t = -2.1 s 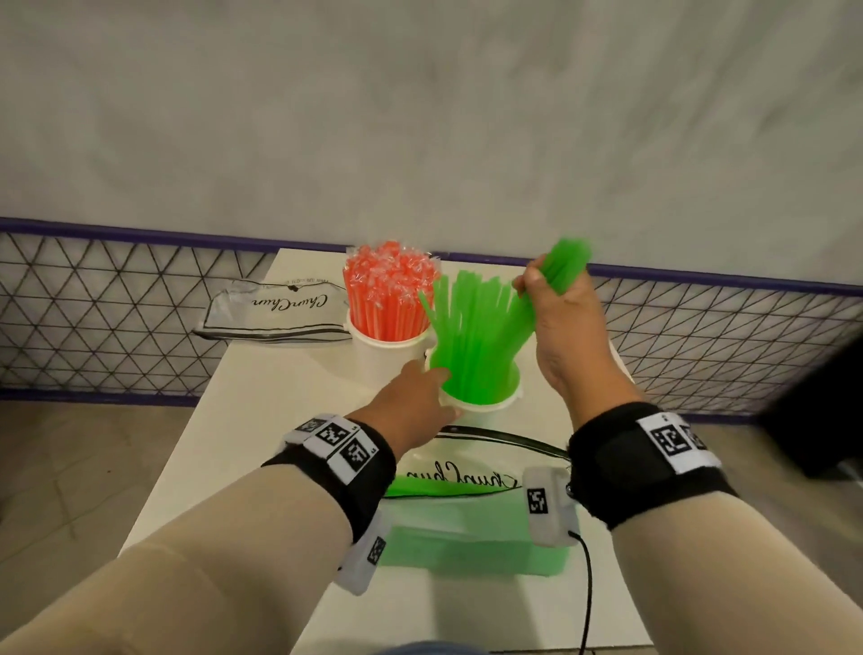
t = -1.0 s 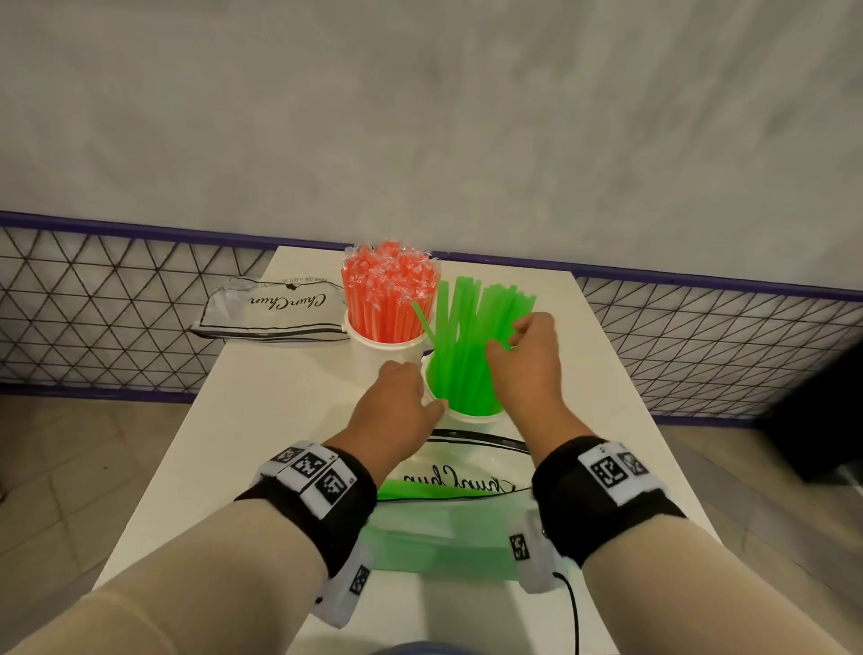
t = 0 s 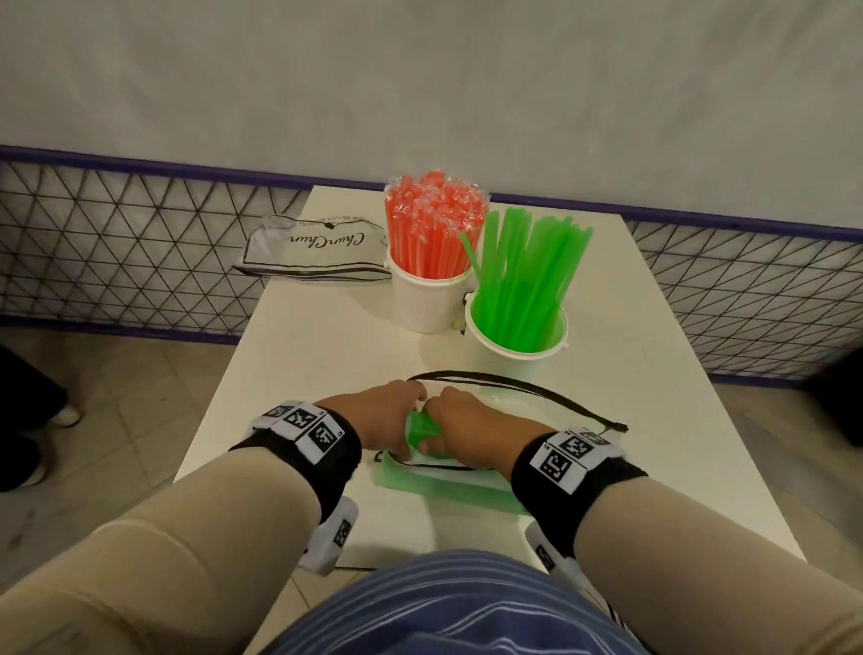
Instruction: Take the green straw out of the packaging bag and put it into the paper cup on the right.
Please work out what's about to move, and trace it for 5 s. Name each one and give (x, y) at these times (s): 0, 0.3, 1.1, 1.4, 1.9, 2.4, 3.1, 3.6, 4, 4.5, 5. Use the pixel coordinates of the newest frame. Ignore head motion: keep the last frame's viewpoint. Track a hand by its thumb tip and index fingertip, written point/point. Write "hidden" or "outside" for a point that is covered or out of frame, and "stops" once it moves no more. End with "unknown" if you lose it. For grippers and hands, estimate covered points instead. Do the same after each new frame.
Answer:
translucent ChunChun zipper bag: (485, 452) (480, 454) (484, 461) (503, 452) (503, 452) (503, 452) (486, 458) (486, 464) (492, 467) (509, 454) (509, 454)
bunch of green straws: (426, 431) (427, 434) (485, 407) (535, 284) (556, 279) (555, 280) hidden hidden hidden hidden hidden
bunch of green straws: hidden hidden hidden hidden hidden hidden hidden (430, 441) (448, 418) (554, 301) (541, 280)
left hand: (405, 461)/(425, 402) (407, 458)/(419, 409) (423, 444)/(430, 419) (475, 369)/(464, 344) (503, 351)/(484, 329) (505, 353)/(488, 335) (423, 447)/(425, 411) (413, 461)/(422, 413) (416, 454)/(419, 419) (488, 372)/(473, 333) (502, 348)/(485, 329)
right hand: (420, 447)/(427, 416) (422, 427)/(421, 408) (460, 406)/(452, 395) (508, 220)/(505, 196) (555, 257)/(572, 254) (537, 306)/(602, 243) (422, 438)/(434, 416) (430, 441)/(436, 430) (464, 427)/(453, 423) (524, 236)/(519, 243) (534, 264)/(559, 267)

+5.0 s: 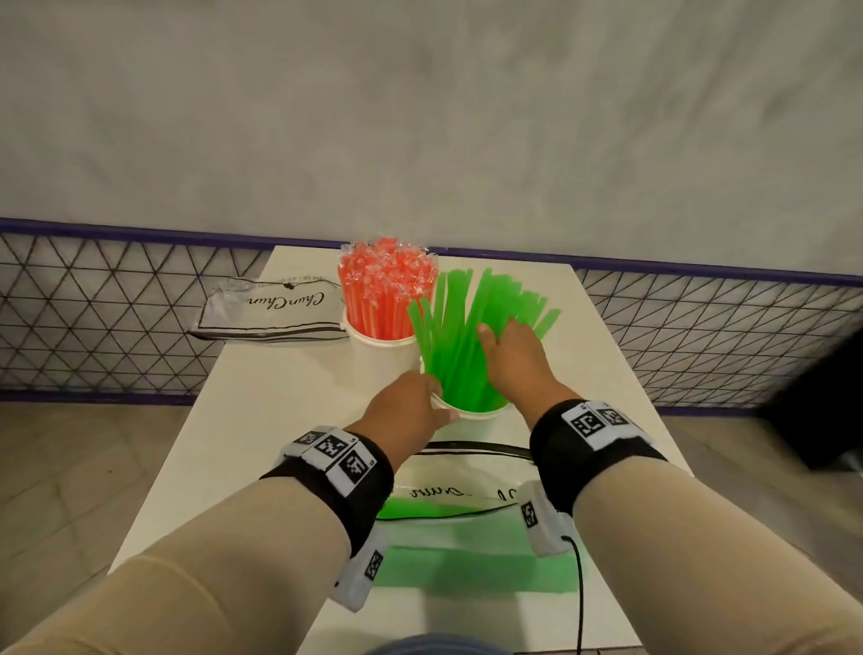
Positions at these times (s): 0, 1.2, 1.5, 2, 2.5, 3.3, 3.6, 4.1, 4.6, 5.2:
translucent ChunChun zipper bag: (472, 519) (449, 521) (448, 524) (460, 513) (460, 513) (453, 512) (458, 516) (460, 509) stops
bunch of green straws: hidden (388, 514) (401, 475) (484, 348) (505, 340) hidden hidden hidden hidden hidden
bunch of green straws: hidden hidden hidden hidden hidden hidden (392, 526) (398, 519) (489, 408) (512, 344)
left hand: (456, 407)/(440, 388) (354, 536)/(375, 474) (361, 540)/(373, 494) (432, 418)/(419, 393) (459, 411)/(437, 390) (393, 483)/(397, 470) (368, 552)/(378, 494) (362, 556)/(385, 466) (407, 437)/(398, 427) (442, 383)/(434, 358)
right hand: (482, 325)/(507, 325) (398, 519)/(396, 504) (404, 492)/(403, 482) (456, 292)/(452, 284) (492, 334)/(513, 334) (417, 431)/(415, 425) (388, 537)/(391, 515) (420, 519)/(407, 508) (455, 371)/(446, 348) (481, 341)/(505, 329)

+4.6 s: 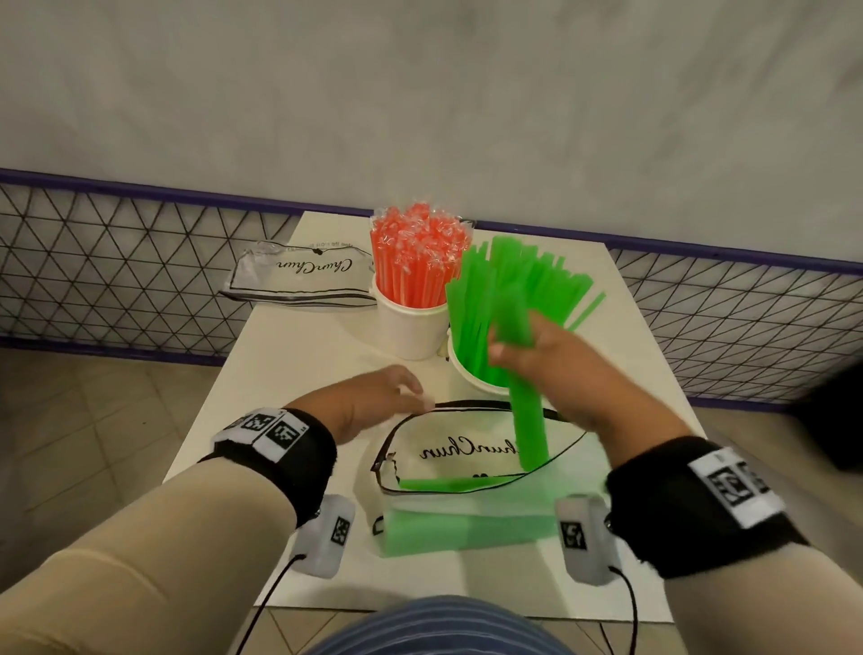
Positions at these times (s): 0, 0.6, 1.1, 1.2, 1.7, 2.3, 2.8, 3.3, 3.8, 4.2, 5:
bunch of green straws: (522, 378) (545, 318) (556, 317) (557, 317) hidden hidden hidden hidden hidden hidden hidden
bunch of green straws: hidden hidden hidden hidden hidden (425, 489) (436, 449) (570, 308) (521, 310) hidden hidden
left hand: (434, 404)/(425, 394) (470, 353)/(463, 329) (469, 359)/(462, 336) (469, 353)/(463, 333) (404, 471)/(410, 456) (382, 493)/(415, 446) (404, 487)/(400, 461) (478, 373)/(437, 318) (496, 378)/(469, 317) (499, 378)/(468, 320) (422, 471)/(432, 454)
right hand: (490, 339)/(482, 315) (513, 312)/(539, 302) (526, 341)/(563, 305) (534, 342)/(571, 303) (424, 473)/(424, 459) (443, 501)/(437, 482) (447, 464)/(447, 457) (549, 266)/(548, 262) (504, 317)/(510, 313) (499, 298)/(551, 251) (447, 446)/(442, 447)

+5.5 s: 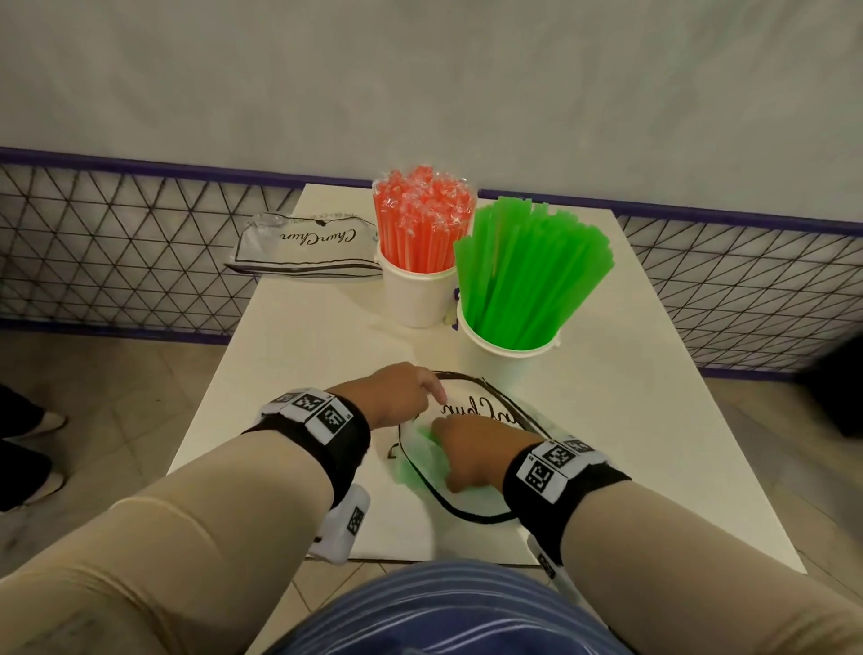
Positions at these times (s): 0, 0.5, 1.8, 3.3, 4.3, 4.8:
bunch of green straws: (431, 438) (446, 433) (492, 276) hidden hidden hidden
bunch of green straws: hidden hidden (471, 448) (445, 461) (521, 333) (563, 263)
left hand: (417, 401)/(442, 403) (416, 466)/(423, 424) (499, 337)/(481, 280) (411, 457)/(417, 424) (459, 363)/(440, 332) (502, 353)/(485, 295)
right hand: (453, 482)/(443, 446) (440, 458)/(449, 436) (472, 297)/(494, 306) (425, 465)/(429, 449) (487, 317)/(478, 294) (538, 244)/(546, 232)

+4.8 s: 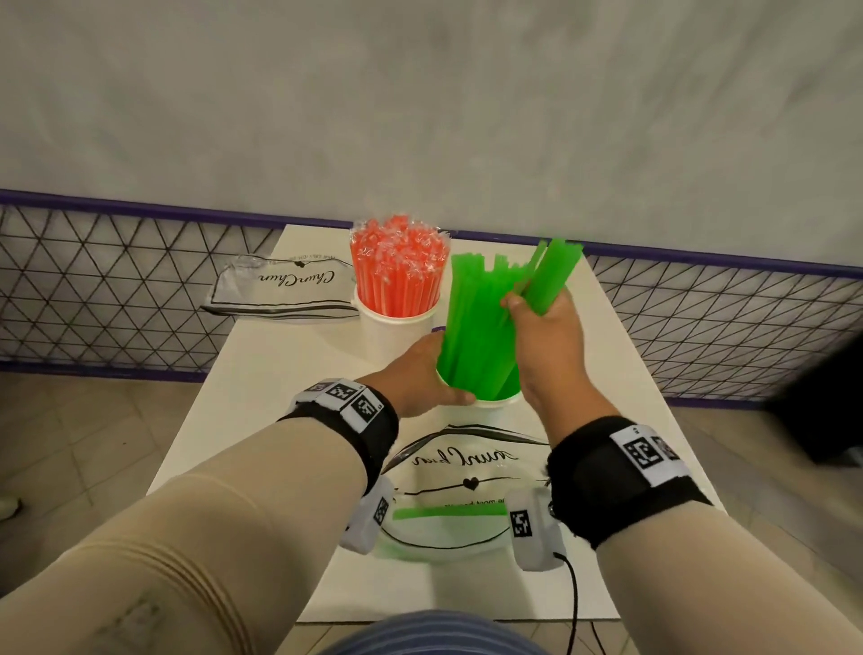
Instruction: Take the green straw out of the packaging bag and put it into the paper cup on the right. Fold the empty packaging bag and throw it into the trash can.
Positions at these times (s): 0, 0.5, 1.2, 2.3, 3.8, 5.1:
translucent ChunChun zipper bag: (461, 493) (461, 493) (463, 502) (452, 505) (467, 486) (492, 449)
bunch of green straws: (530, 313) (484, 334) hidden hidden hidden hidden
bunch of green straws: (458, 511) (458, 511) (458, 511) (430, 454) (524, 321) hidden
left hand: (476, 398)/(459, 339) (491, 394)/(458, 347) (406, 503)/(403, 495) (378, 536)/(394, 453) (473, 381)/(441, 335) (441, 390)/(440, 394)
right hand: (507, 294)/(514, 283) (479, 347)/(504, 336) (413, 476)/(424, 470) (431, 459)/(429, 456) (515, 319)/(547, 294) (470, 357)/(513, 360)

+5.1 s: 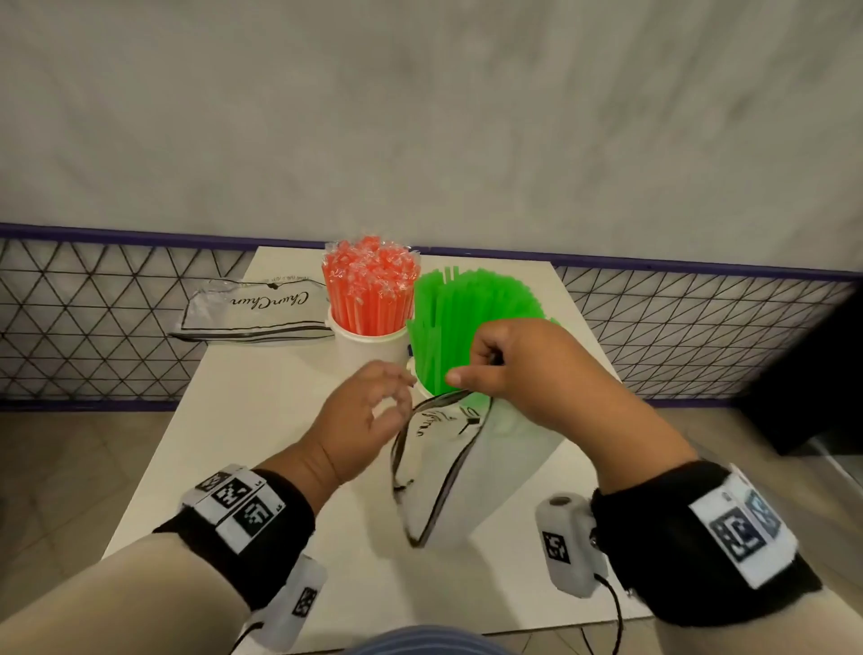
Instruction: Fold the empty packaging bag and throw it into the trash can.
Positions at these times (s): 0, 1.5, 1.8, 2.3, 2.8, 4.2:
translucent ChunChun zipper bag: (465, 462) (420, 245) (414, 213) (431, 174) (431, 203) (402, 183)
left hand: (415, 406)/(415, 411) (398, 237)/(394, 216) (417, 198)/(418, 185) (390, 159)/(397, 170) (391, 236)/(405, 208) (380, 129)/(432, 150)
right hand: (441, 373)/(482, 374) (493, 140)/(569, 115) (426, 218)/(425, 222) (521, 121)/(522, 145) (473, 213)/(466, 198) (390, 167)/(443, 129)

